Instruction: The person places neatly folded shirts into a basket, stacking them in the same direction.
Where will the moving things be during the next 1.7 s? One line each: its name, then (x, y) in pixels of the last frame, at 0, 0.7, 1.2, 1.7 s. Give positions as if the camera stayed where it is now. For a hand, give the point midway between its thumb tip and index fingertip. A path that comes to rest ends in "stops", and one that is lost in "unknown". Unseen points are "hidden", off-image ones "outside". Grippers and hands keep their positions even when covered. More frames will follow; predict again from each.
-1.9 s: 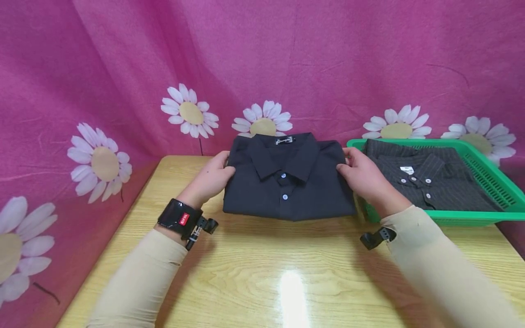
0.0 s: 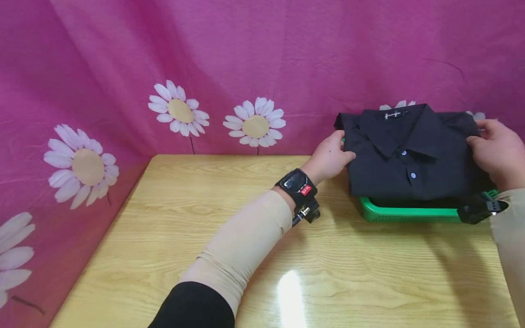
folded black collared shirt: (409, 155) (430, 161) (427, 166) hidden
left hand: (351, 144) (374, 151) (373, 155) unknown
right hand: (466, 132) (479, 140) unknown

